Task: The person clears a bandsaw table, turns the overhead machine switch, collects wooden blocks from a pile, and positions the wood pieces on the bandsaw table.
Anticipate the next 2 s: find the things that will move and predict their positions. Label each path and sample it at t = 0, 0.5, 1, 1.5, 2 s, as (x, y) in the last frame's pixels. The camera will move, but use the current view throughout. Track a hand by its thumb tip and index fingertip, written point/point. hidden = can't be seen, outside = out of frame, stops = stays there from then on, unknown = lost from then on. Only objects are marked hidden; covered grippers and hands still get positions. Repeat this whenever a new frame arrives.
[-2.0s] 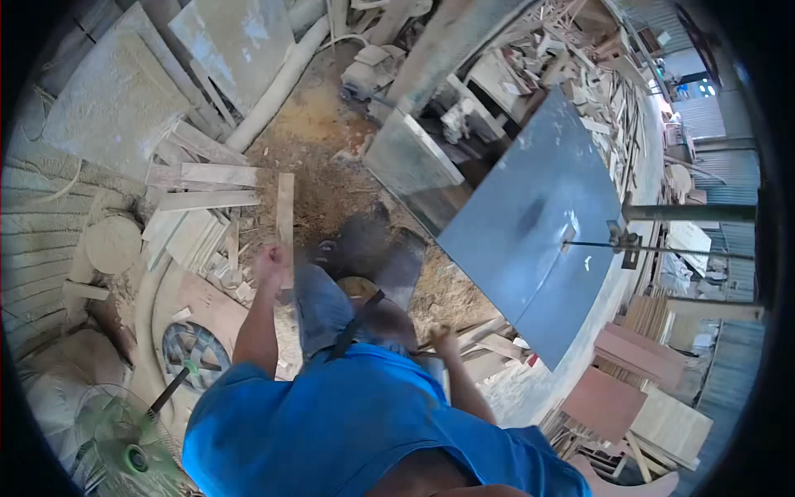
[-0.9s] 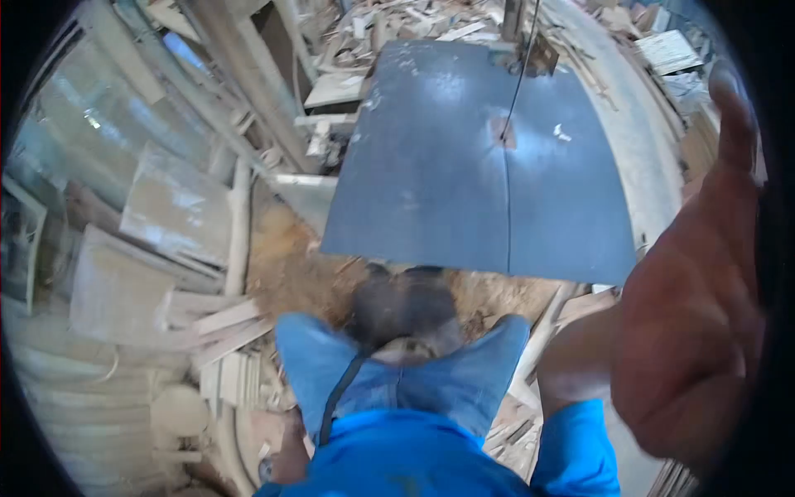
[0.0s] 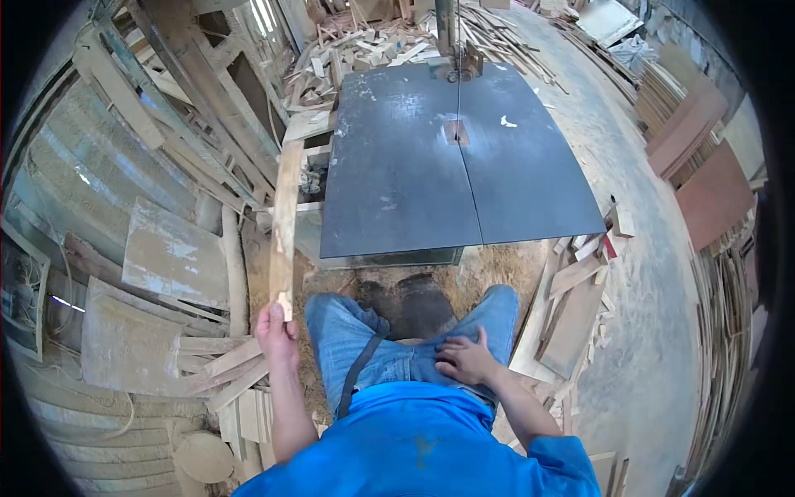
long thin wooden strip: (286, 226) (292, 58) hidden hidden hidden
left hand: (272, 304)/(279, 306) (289, 115)/(272, 117) (325, 146)/(358, 133) (330, 197)/(348, 184) (274, 194)/(268, 187)
right hand: (444, 362)/(442, 350) (470, 271)/(463, 280) (337, 154)/(341, 144) (386, 179)/(395, 159) (370, 215)/(376, 223)

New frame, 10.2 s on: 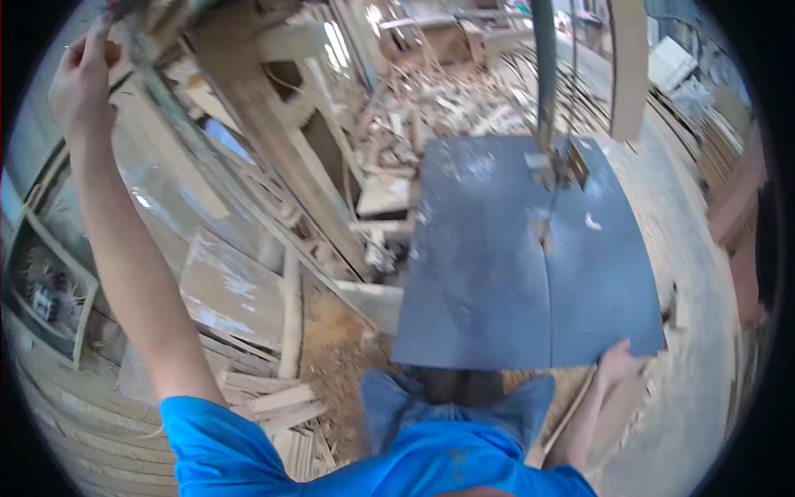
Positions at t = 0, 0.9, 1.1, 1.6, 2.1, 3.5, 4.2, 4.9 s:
left hand: (108, 25)/(107, 40) (443, 282)/(440, 266) (443, 281)/(439, 265) (443, 287)/(439, 272) (440, 270)/(439, 256) (419, 175)/(415, 171) (417, 173)/(414, 171) (404, 158)/(409, 159)
right hand: (625, 343)/(639, 354) (655, 311)/(666, 318) (653, 312)/(658, 320) (650, 322)/(658, 327) (480, 362)/(486, 343) (437, 228)/(455, 212) unknown

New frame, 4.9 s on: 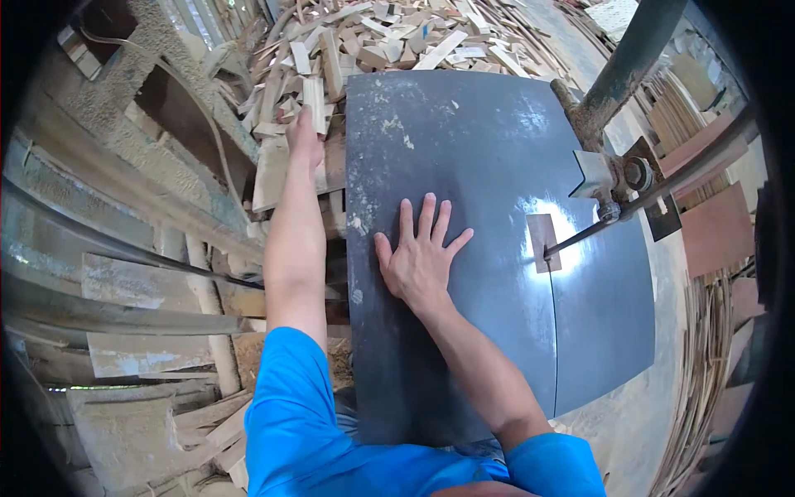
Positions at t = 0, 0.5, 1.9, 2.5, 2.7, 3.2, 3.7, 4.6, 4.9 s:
small pale wooden block: (314, 106) (331, 258) hidden (224, 245) hidden hidden hidden hidden (452, 156)
left hand: (310, 108)/(318, 107) (333, 270)/(330, 247) (333, 259)/(331, 261) (238, 267)/(229, 272) unknown

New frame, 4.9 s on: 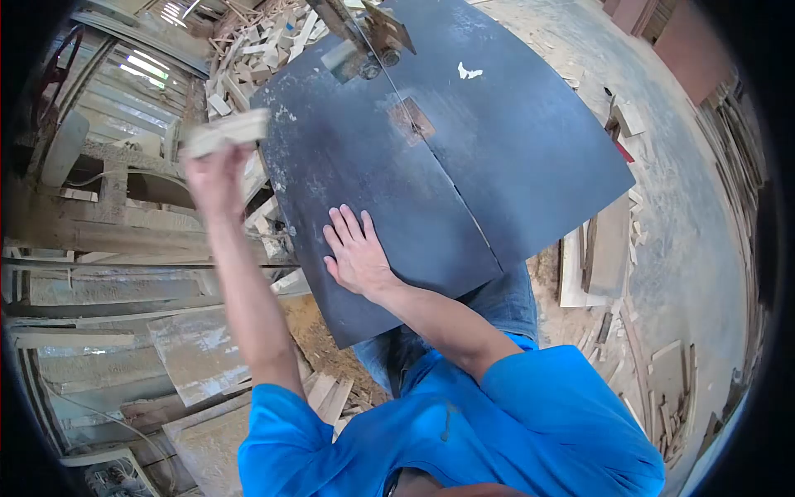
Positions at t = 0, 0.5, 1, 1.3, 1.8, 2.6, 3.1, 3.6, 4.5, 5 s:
small pale wooden block: (229, 132) (381, 122) (397, 116) (399, 115) (387, 108) (236, 203) (300, 231) (299, 221) hidden hidden
left hand: (225, 140)/(208, 125) (364, 112)/(369, 106) (382, 102)/(387, 100) (387, 98)/(390, 96) (371, 99)/(378, 95) (220, 201)/(220, 201) (291, 221)/(285, 217) (290, 216)/(289, 216) (292, 198)/(294, 196) (290, 204)/(295, 203)

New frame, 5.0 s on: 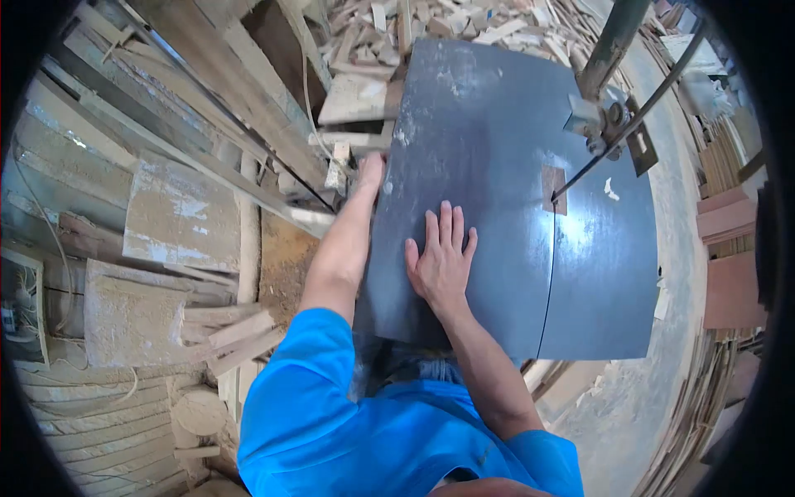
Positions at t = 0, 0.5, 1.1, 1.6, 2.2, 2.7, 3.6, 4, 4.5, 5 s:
small pale wooden block: hidden (359, 143) hidden hidden hidden hidden hidden (400, 149) (388, 183) hidden
left hand: (384, 156)/(386, 158) (358, 129)/(346, 116) unknown

